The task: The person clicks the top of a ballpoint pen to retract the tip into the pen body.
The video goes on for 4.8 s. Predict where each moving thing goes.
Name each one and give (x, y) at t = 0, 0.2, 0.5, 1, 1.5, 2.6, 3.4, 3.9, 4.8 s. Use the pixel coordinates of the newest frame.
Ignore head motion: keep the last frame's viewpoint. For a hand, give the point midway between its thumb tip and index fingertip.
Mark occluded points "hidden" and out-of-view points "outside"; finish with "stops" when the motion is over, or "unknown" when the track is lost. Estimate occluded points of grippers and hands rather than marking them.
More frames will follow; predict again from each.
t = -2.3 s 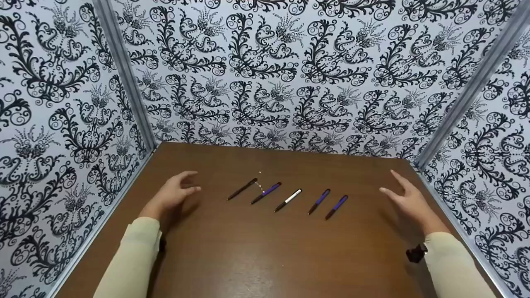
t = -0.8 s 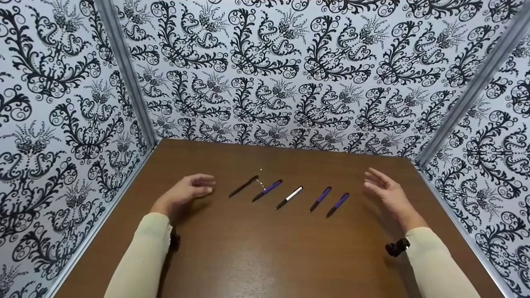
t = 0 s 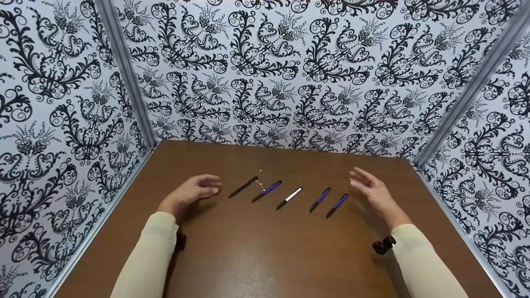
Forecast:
left hand: (219, 187) (220, 187) (225, 187) (229, 187) (230, 187) (237, 190) stops
right hand: (354, 177) (351, 176) (345, 176) (331, 176) (322, 176) (312, 176) (302, 177) (294, 177) (282, 178)

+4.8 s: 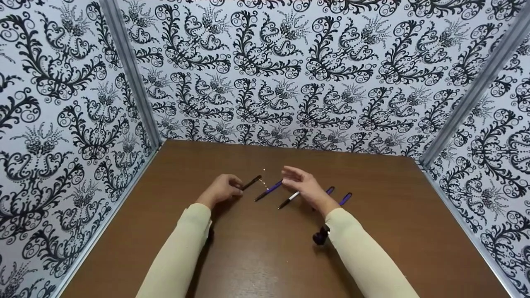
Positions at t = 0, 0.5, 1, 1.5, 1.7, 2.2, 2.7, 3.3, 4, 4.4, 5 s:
black ballpoint pen: (248, 185) (247, 185) (247, 185) (249, 180) (251, 179) (255, 176) (261, 175) (264, 174) (267, 174) stops
left hand: (244, 192) (244, 192) (243, 192) (243, 188) (243, 187) (248, 185) (254, 184) (256, 184) stops
right hand: (285, 177) (282, 177) (282, 178) (282, 177) (282, 174) (284, 168) stops

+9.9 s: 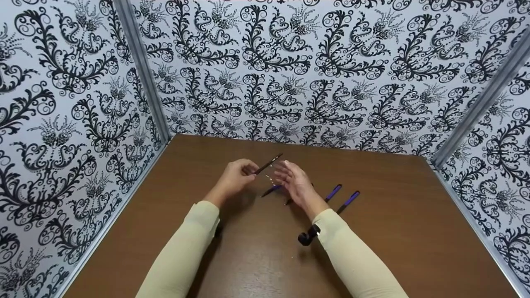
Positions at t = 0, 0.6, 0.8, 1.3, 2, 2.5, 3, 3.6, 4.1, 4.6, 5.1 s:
black ballpoint pen: (267, 165) (265, 164) (264, 164) (260, 166) (257, 169) (255, 171) (254, 172) (252, 174) stops
left hand: (258, 176) (256, 175) (255, 175) (250, 176) (247, 179) (246, 180) (246, 181) stops
right hand: (284, 165) (282, 167) (282, 168) (287, 173) (298, 180) (300, 183) (302, 184) (304, 186) stops

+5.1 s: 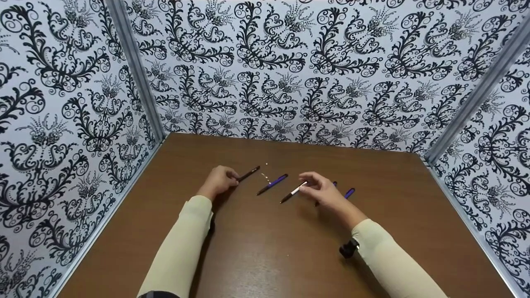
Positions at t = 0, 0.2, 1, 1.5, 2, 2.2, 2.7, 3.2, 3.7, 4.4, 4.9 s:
left hand: (240, 183) (240, 183) (241, 173) (253, 175) (259, 177) (260, 178) (265, 181) (265, 182) (266, 183) (267, 186) (268, 189)
right hand: (301, 186) (301, 185) (303, 184) (309, 178) (312, 173) (313, 173) (314, 169) (311, 169) (304, 167) (298, 165) (300, 165)

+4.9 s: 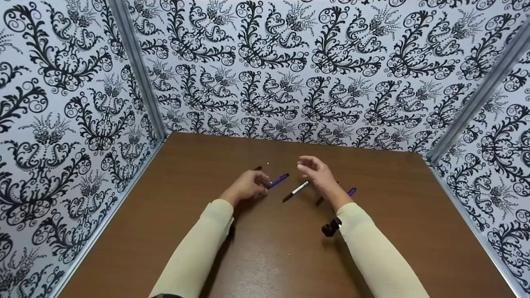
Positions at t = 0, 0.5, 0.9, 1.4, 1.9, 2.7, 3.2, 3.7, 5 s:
blue ballpoint pen: (274, 183) (275, 183) (276, 183) (276, 182) (278, 174) (284, 170) stops
left hand: (269, 189) (270, 191) (269, 191) (269, 189) (270, 184) (275, 182) stops

